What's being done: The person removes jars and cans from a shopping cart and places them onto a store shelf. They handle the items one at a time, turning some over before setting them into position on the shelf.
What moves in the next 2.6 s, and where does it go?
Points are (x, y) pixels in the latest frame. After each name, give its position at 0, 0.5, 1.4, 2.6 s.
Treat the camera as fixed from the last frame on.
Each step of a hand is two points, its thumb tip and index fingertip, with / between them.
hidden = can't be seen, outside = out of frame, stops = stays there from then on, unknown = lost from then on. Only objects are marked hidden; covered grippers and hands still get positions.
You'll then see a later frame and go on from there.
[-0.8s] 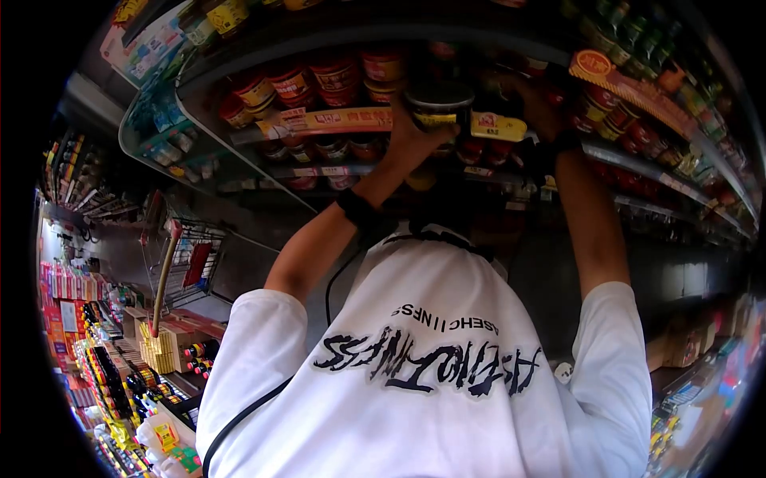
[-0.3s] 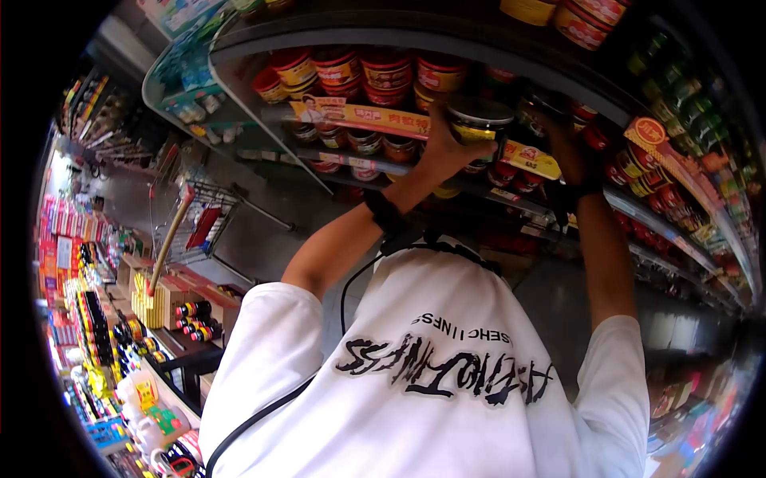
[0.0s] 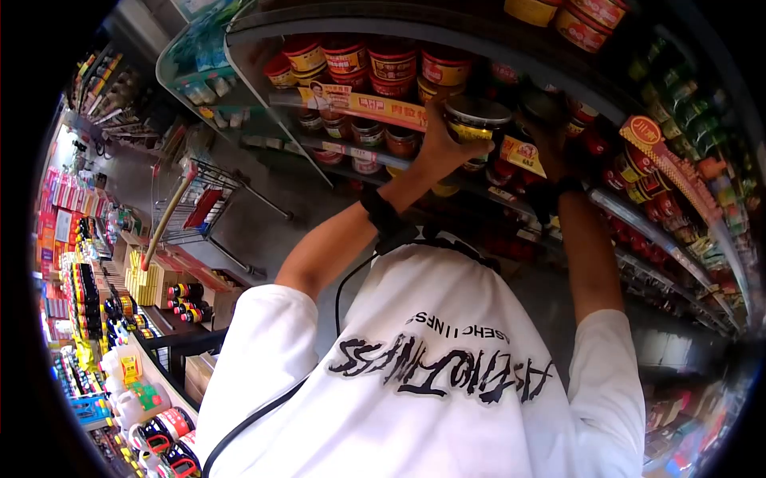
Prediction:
dark-lidded jar with yellow label: (475, 123) (454, 168) (557, 284) (485, 291)
dark-lidded jar with yellow label: (539, 111) (542, 113) (539, 149) hidden
left hand: (491, 146)/(449, 92) (474, 194)/(417, 136) (548, 324)/(560, 255) (470, 325)/(474, 253)
right hand: (521, 111)/(536, 96) (519, 120)/(527, 100) (581, 276)/(561, 264) (499, 300)/(495, 281)

